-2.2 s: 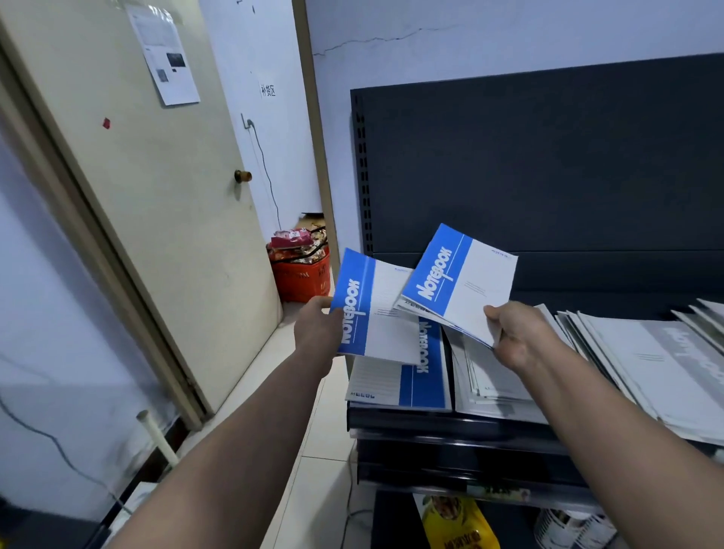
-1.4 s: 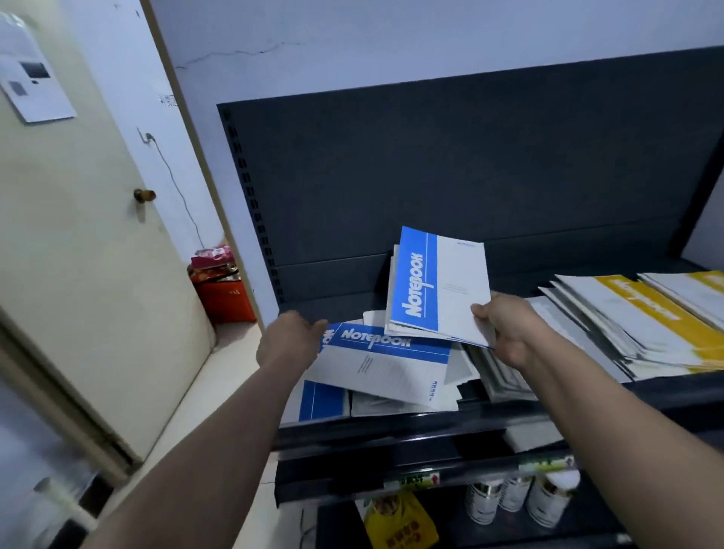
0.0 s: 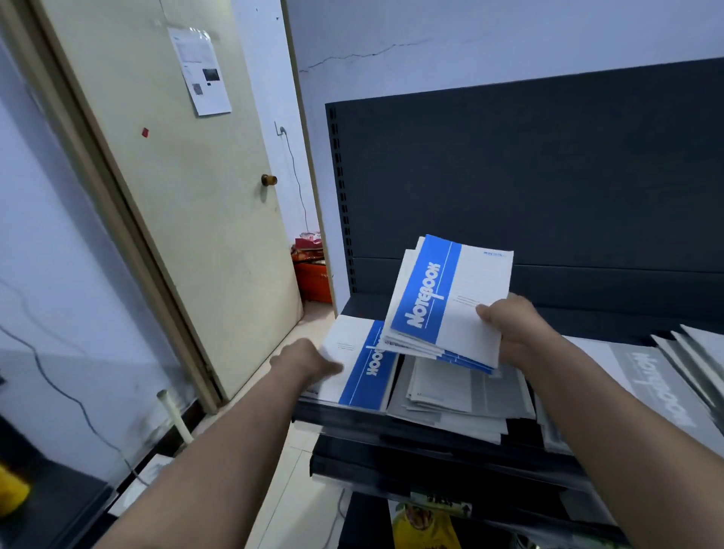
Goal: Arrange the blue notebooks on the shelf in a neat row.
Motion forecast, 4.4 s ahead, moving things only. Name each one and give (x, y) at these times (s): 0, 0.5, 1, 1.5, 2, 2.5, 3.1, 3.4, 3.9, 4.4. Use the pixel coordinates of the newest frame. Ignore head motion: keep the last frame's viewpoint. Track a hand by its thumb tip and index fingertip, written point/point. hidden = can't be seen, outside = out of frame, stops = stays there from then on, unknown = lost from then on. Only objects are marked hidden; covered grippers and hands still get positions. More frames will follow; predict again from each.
stack of blue notebooks: (451, 302) (407, 303) (413, 325) (377, 323) (466, 325) (480, 335) (420, 321) (406, 318) (488, 295) (500, 317)
blue notebook: (354, 361) (329, 297) hidden hidden hidden hidden hidden hidden hidden hidden
blue notebook: hidden (347, 373) (347, 368) (319, 308) (367, 361) (421, 368) (451, 395) (450, 394) (451, 369) (442, 384)
blue notebook: hidden hidden hidden (292, 376) (292, 376) (347, 361) (338, 363) (308, 331) (358, 298) (457, 373)
left hand: (342, 367)/(314, 362) (295, 305)/(295, 298) (333, 352)/(305, 346) (316, 313)/(317, 310) (370, 320)/(382, 322) (354, 343)/(323, 332) (324, 386)/(302, 381) (278, 343)/(283, 340) (356, 323)/(356, 318) (388, 332)/(382, 358)
right hand: (477, 310)/(475, 298) (428, 319)/(429, 307) (435, 337)/(428, 316) (398, 338)/(393, 310) (493, 336)/(482, 313) (510, 345)/(504, 324) (445, 329)/(442, 311) (432, 327)/(430, 309) (509, 312)/(507, 298) (532, 329)/(522, 318)

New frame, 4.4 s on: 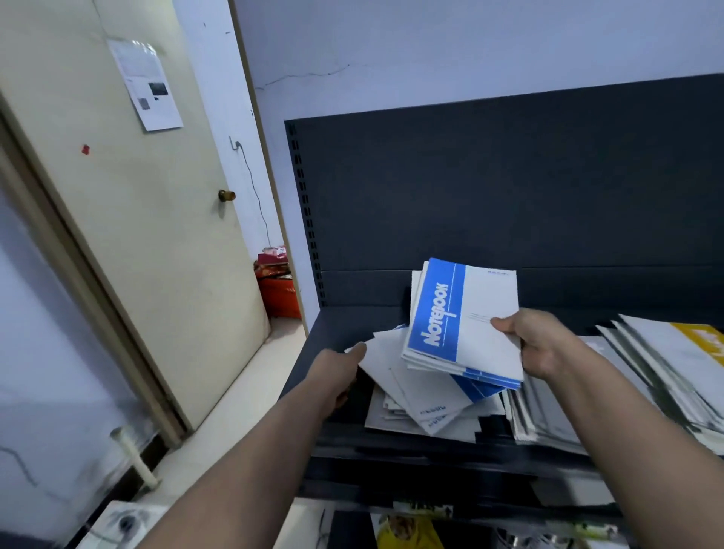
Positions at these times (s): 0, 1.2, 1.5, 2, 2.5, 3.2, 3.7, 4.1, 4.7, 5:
stack of blue notebooks: (465, 320) (327, 291) (312, 326) (307, 315) (311, 330) (303, 324) (310, 335) (321, 368) (325, 376) (329, 377)
left hand: (361, 344)/(356, 370) (300, 304)/(291, 269) (310, 342)/(296, 312) (305, 329)/(296, 304) (306, 344)/(299, 321) (305, 339)/(300, 311) (302, 334)/(301, 321) (314, 361)/(301, 362) (311, 364)/(318, 354) (308, 363)/(317, 356)
right hand: (494, 330)/(484, 320) (368, 307)/(368, 276) (345, 324)/(357, 287) (354, 319)/(351, 290) (354, 337)/(353, 320) (344, 255)/(338, 252) (365, 327)/(364, 279) (374, 351)/(379, 328) (362, 371)/(354, 372) (422, 361)/(405, 347)

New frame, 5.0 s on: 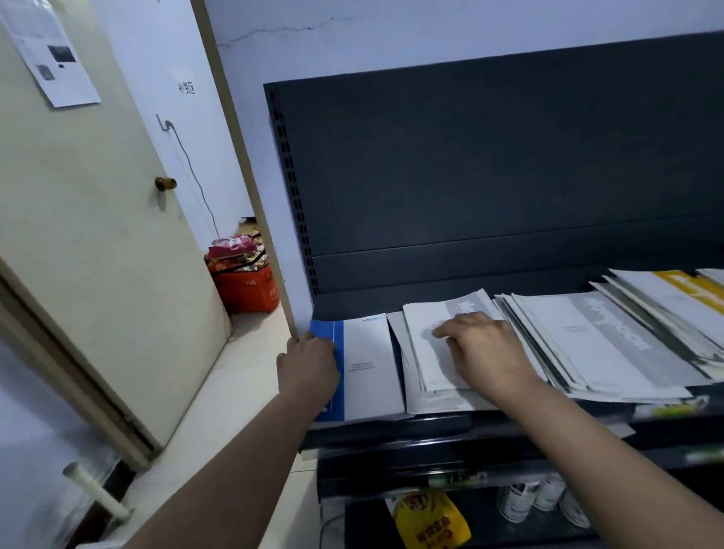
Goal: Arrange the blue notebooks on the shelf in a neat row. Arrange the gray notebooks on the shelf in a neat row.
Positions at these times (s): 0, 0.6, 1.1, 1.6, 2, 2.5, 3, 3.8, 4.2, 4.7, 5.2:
stack of blue notebooks: (355, 368) (370, 359) stops
gray notebook bundle: (458, 343) (475, 338) (496, 332) (448, 289) (532, 328) (512, 327) (532, 297) (485, 326) (482, 335) (493, 334) (497, 340)
gray notebook: hidden hidden hidden (497, 340) (468, 345) (457, 331) (455, 320) (460, 362) (468, 367) (493, 381) (469, 369)
left hand: (322, 356)/(329, 347) (443, 350)/(429, 346) (457, 342)/(446, 347) (400, 304)/(407, 309) (465, 325)/(461, 336) (440, 330)/(432, 334) (415, 314)/(418, 310) (469, 375)/(457, 384) (469, 393)/(449, 386) (435, 359)/(423, 363) (431, 339)/(431, 335)
right hand: (453, 337)/(430, 325) (491, 353)/(483, 344) (535, 337)/(516, 312) (547, 318)/(530, 302) (556, 317)/(543, 297) (532, 314)/(533, 303) (564, 294)/(570, 287) (501, 298)/(498, 291) (498, 303)/(494, 296) (507, 304)/(509, 296) (507, 317)/(514, 308)

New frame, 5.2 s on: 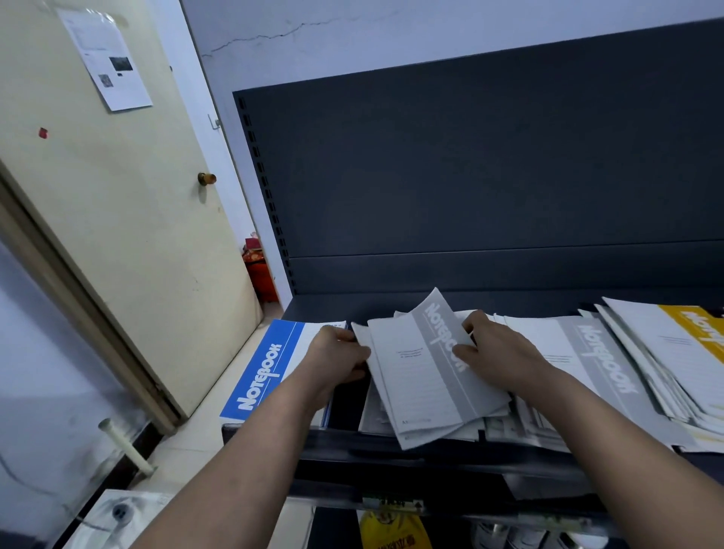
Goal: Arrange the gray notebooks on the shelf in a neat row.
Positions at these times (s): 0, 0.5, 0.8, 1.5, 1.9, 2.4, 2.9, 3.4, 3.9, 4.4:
gray notebook bundle: (434, 364) (441, 282) (430, 290) (492, 338) (496, 345) (512, 349) (499, 349) (500, 342) (506, 349) (492, 354)
gray notebook: hidden (444, 383) (444, 383) (422, 359) (389, 298) (440, 358) (441, 338) (441, 374) (465, 374) hidden
gray notebook: hidden hidden hidden hidden (418, 387) (418, 387) (418, 387) (411, 373) (405, 361) (399, 349)
left hand: (366, 355)/(370, 351) (407, 285)/(408, 253) (399, 315)/(399, 289) (394, 366)/(375, 359) (340, 299)/(336, 298) (421, 322)/(412, 302) (404, 357)/(441, 351) (420, 356)/(387, 342) (455, 361)/(418, 345) (454, 317)/(432, 321)
right hand: (455, 340)/(466, 332) (488, 293)/(479, 266) (483, 311)/(469, 276) (523, 329)/(522, 313) (525, 344)/(522, 329) (551, 354)/(534, 333) (539, 356)/(516, 328) (529, 355)/(510, 328) (537, 357)/(512, 326) (517, 358)/(513, 327)

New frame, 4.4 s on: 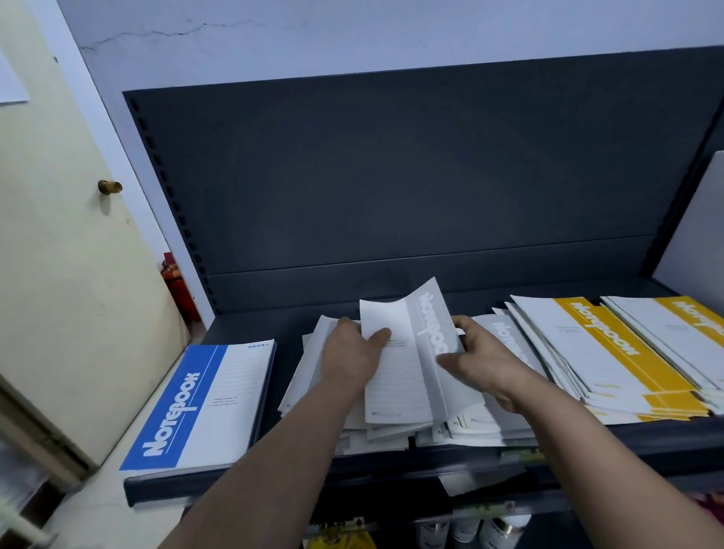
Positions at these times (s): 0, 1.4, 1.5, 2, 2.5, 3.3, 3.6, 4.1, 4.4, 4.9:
gray notebook bundle: (419, 359) (459, 343) (475, 347) (519, 376) (511, 392) (490, 368) (459, 371) (460, 382) (469, 390) (453, 366)
gray notebook: (322, 368) (360, 399) (363, 398) (333, 375) (418, 287) hidden hidden hidden hidden hidden
gray notebook: hidden hidden hidden (310, 415) (310, 415) (349, 395) (343, 394) (348, 324) (450, 384) hidden
gray notebook: hidden hidden hidden hidden hidden hidden hidden (295, 396) (295, 396) (314, 371)
left hand: (382, 326)/(362, 331) (369, 361)/(379, 328) (382, 362)/(398, 333) (377, 325)/(382, 318) (400, 288)/(397, 289) (353, 366)/(320, 338) (332, 384)/(307, 342) (321, 305)/(316, 310) (409, 333)/(409, 337) (299, 330)/(287, 324)
right hand: (440, 361)/(435, 331) (486, 345)/(491, 329) (505, 352)/(508, 336) (547, 389)/(571, 376) (550, 389)/(567, 373) (522, 377)/(539, 357) (488, 378)/(504, 355) (494, 380)/(512, 364) (484, 369)/(502, 367) (491, 374)/(502, 370)

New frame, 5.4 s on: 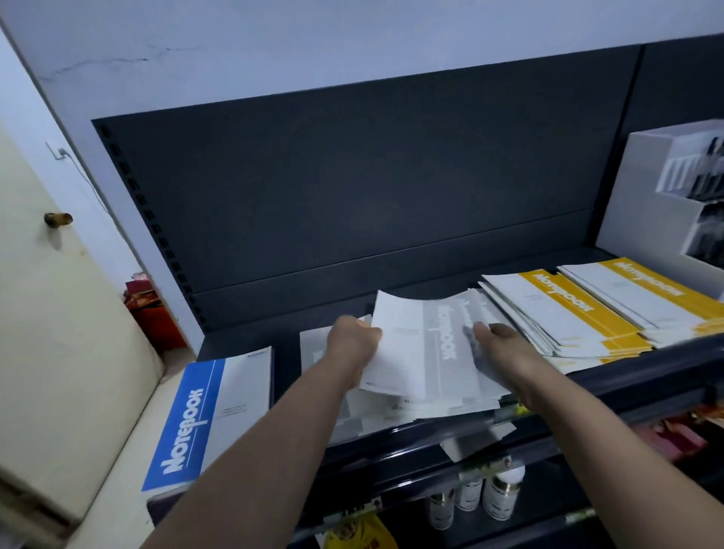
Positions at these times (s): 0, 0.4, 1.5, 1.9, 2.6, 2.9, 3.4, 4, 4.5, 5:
gray notebook bundle: (452, 353) (452, 353) (481, 372) (476, 374) (482, 376) (480, 366) (468, 368) (463, 372) (468, 372) (457, 356)
gray notebook: (330, 374) (348, 370) (351, 378) (339, 378) (442, 355) hidden hidden hidden hidden hidden
gray notebook: hidden hidden hidden hidden (349, 383) (350, 383) (345, 384) (326, 343) (458, 361) hidden
gray notebook: hidden hidden hidden hidden hidden hidden hidden (338, 395) (338, 395) (351, 386)
left hand: (376, 339)/(372, 343) (342, 372)/(302, 361) (361, 372)/(373, 358) (360, 364)/(383, 355) (401, 324)/(397, 334) (364, 331)/(380, 331) (349, 360)/(383, 347) (336, 312)/(339, 310) (425, 342)/(411, 348) (344, 373)/(315, 356)
right hand: (472, 323)/(482, 331) (473, 340)/(491, 334) (502, 373)/(501, 359) (494, 373)/(498, 360) (506, 331)/(502, 346) (505, 365)/(510, 351) (494, 367)/(499, 357) (486, 374)/(495, 363) (486, 333)/(490, 351) (479, 361)/(486, 342)

